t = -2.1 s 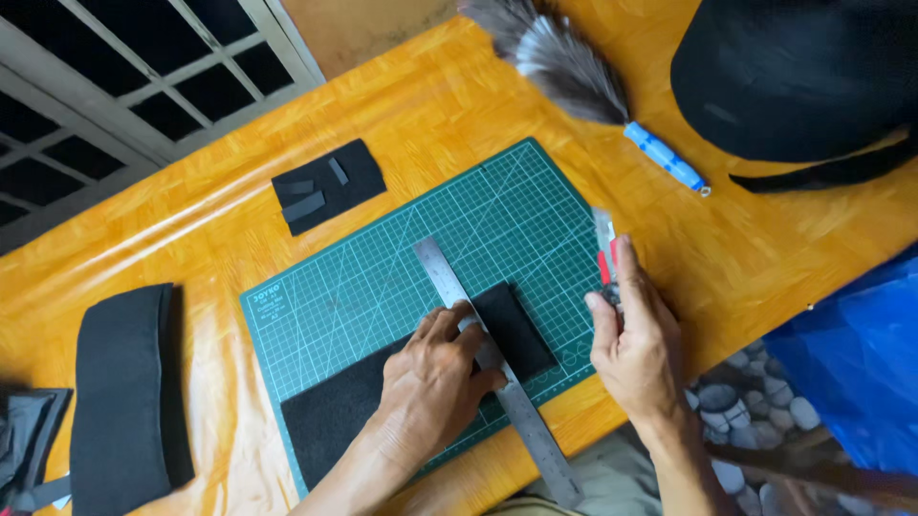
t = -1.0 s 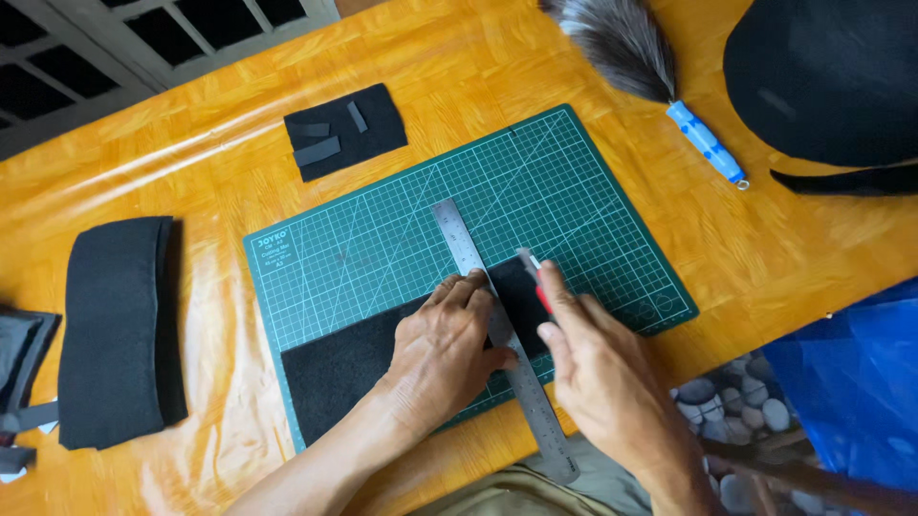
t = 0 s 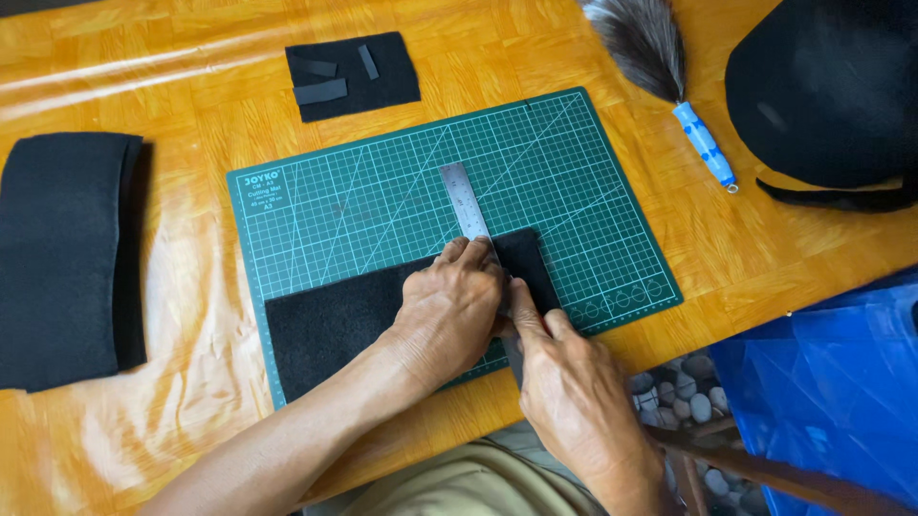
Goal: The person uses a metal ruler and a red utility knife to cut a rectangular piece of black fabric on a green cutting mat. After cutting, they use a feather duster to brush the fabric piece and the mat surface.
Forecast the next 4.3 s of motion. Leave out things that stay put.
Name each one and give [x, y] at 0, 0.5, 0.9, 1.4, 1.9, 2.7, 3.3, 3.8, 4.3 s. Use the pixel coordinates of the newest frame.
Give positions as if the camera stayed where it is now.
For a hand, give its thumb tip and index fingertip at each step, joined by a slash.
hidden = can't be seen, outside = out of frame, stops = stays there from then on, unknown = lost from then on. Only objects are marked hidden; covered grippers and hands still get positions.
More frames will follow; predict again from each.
red utility knife: [514, 312] [556, 381] [543, 293] [503, 271] [530, 338] [517, 265] [519, 316] [549, 366] [541, 226]
right hand: [534, 348]/[517, 280] [561, 432]/[541, 354] [547, 347]/[546, 266] [519, 314]/[508, 246] [541, 398]/[536, 324] [522, 309]/[523, 241] [519, 353]/[518, 279] [552, 424]/[547, 354] [512, 282]/[548, 236]

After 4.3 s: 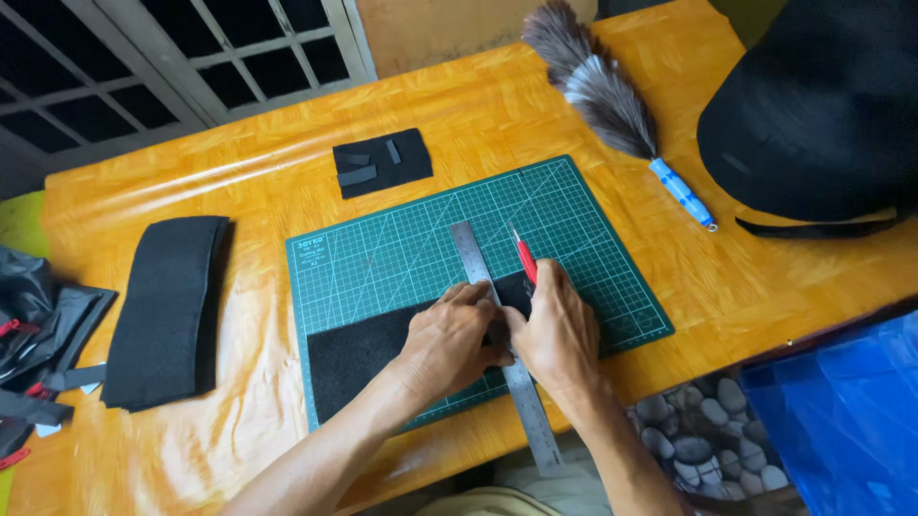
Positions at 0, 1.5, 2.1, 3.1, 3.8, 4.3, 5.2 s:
red utility knife: [526, 262] [537, 262] stops
metal ruler: [505, 344] [505, 322] [506, 325] [511, 339] [501, 336] [495, 312] [503, 332]
left hand: [507, 360]/[493, 311] [435, 353]/[397, 293] [440, 351]/[398, 295] [455, 344]/[407, 292] [492, 336]/[467, 276] [484, 338]/[468, 277] [495, 327]/[478, 275]
right hand: [505, 311]/[534, 270] [497, 309]/[557, 278] [498, 312]/[555, 275] [503, 314]/[552, 284] [500, 313]/[548, 279] [508, 304]/[562, 272] [501, 311]/[548, 277]

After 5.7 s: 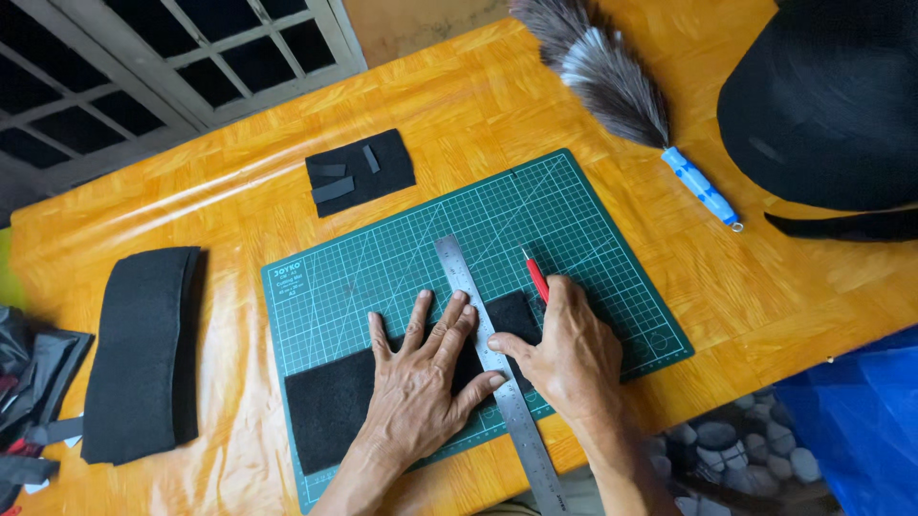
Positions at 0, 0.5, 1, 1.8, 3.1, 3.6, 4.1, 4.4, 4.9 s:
red utility knife: [538, 281] [538, 281] [557, 336] [570, 348] [561, 345] stops
left hand: [502, 380]/[472, 309] [501, 381]/[473, 310] [502, 381]/[474, 309] [501, 379]/[476, 308] [503, 381]/[477, 310] [504, 384]/[475, 312] [503, 382]/[476, 314] [511, 399]/[478, 311] [511, 406]/[483, 321]
right hand: [488, 341]/[545, 294] [489, 341]/[546, 290] [503, 430]/[570, 316] [523, 440]/[575, 326] [521, 437]/[570, 328] stops

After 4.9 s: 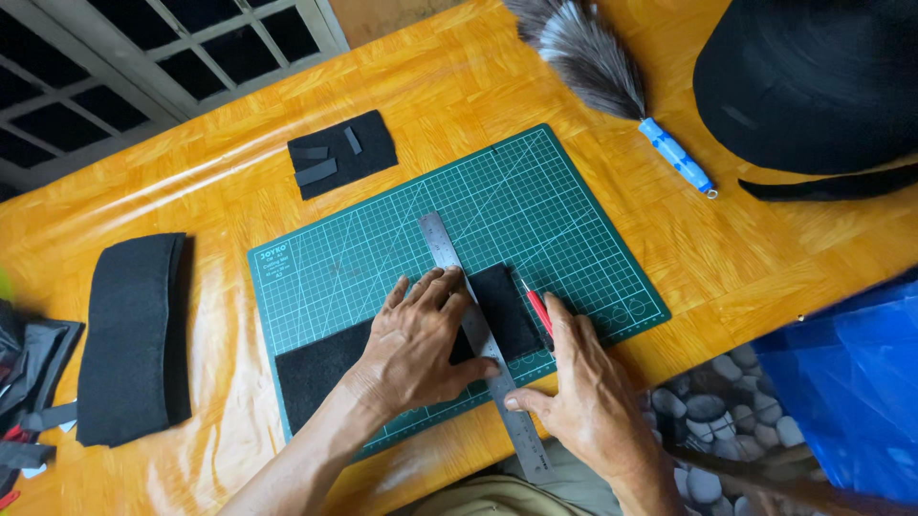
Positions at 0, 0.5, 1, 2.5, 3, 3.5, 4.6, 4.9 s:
red utility knife: [541, 311] [495, 303] [470, 301] [479, 303] [483, 334] [521, 389] [474, 301] [476, 316]
left hand: [496, 373]/[468, 293] [494, 374]/[468, 289] [488, 363]/[469, 286] [484, 366]/[465, 293] [488, 368]/[467, 299] [494, 371]/[466, 301] [477, 367]/[476, 295] [479, 370]/[471, 296]
right hand: [505, 403]/[546, 297] [495, 341]/[497, 279] [484, 350]/[474, 285] [484, 341]/[480, 275] [494, 382]/[487, 315] [533, 461]/[520, 376] [493, 356]/[477, 284] [502, 369]/[483, 301]

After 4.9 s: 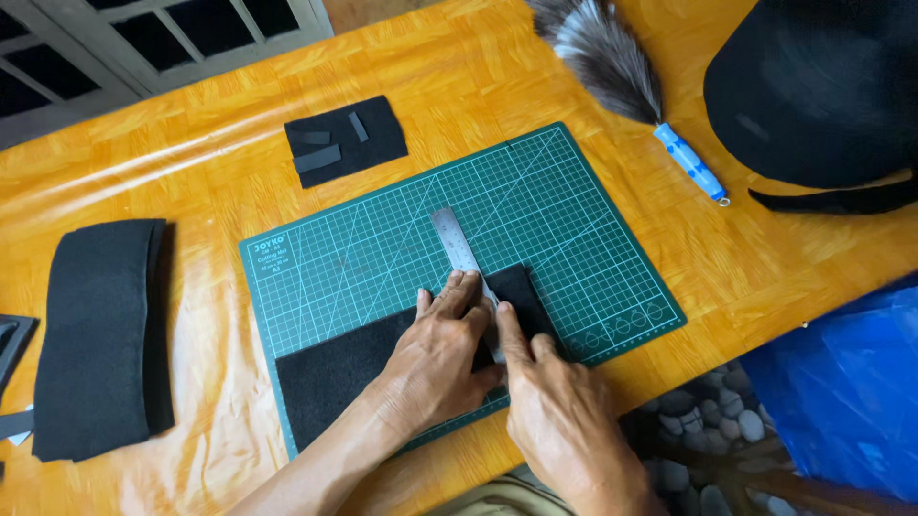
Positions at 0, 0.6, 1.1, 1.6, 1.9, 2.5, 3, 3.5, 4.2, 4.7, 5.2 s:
red utility knife: [499, 321] [543, 402] [530, 327] [510, 305] [574, 303] [538, 318] [494, 306] [489, 311] [509, 344] [536, 384] [550, 399]
left hand: [497, 376]/[489, 299] [507, 382]/[490, 303] [503, 362]/[487, 321] [506, 361]/[482, 321] [512, 363]/[486, 329] [508, 368]/[485, 323] [494, 360]/[482, 312] [495, 352]/[486, 298] [497, 361]/[482, 323] [503, 366]/[485, 332] [505, 369]/[488, 332]
right hand: [528, 377]/[506, 305] [555, 470]/[543, 386] [529, 368]/[530, 294] [510, 351]/[511, 282] [564, 343]/[585, 279] [535, 360]/[539, 288] [515, 353]/[498, 287] [509, 346]/[493, 288] [518, 386]/[512, 326] [560, 453]/[541, 371] [565, 461]/[551, 386]

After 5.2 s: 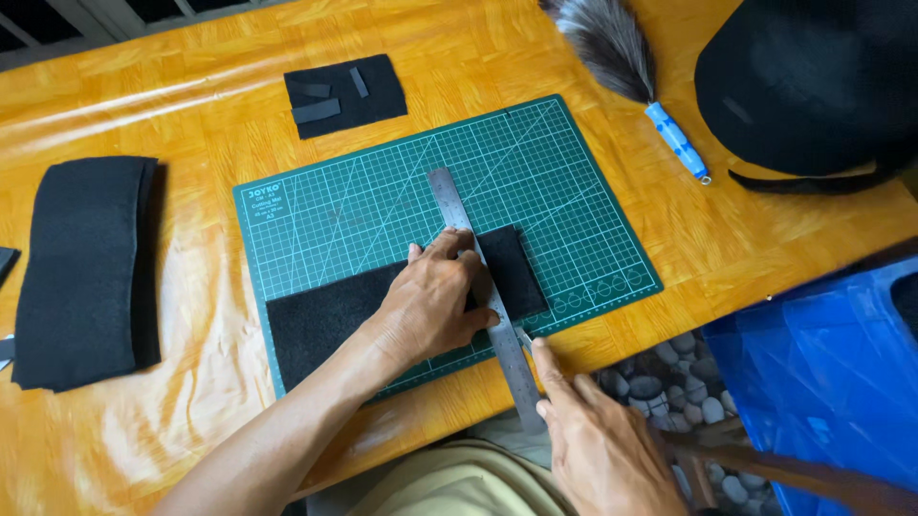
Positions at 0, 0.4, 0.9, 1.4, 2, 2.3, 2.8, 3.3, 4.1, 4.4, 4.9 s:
red utility knife: [534, 354] [513, 311] [515, 328] [544, 337] [532, 328] [541, 302] [488, 261] [483, 271] [517, 342] [535, 345] [488, 265]
left hand: [492, 326]/[478, 290] [493, 325]/[474, 293] [492, 322]/[478, 290] [493, 325]/[483, 294] [494, 325]/[482, 298] [492, 323]/[476, 282] [480, 313]/[474, 273] [482, 307]/[476, 273] [491, 326]/[478, 289] [492, 326]/[479, 293] [478, 317]/[471, 284]
right hand: [545, 411]/[535, 342] [514, 360]/[515, 295] [544, 391]/[522, 317] [551, 397]/[547, 325] [563, 387]/[533, 319] [544, 345]/[542, 271] [496, 298]/[492, 239] [502, 307]/[488, 247] [533, 399]/[522, 329] [555, 406]/[539, 334] [501, 295]/[494, 239]

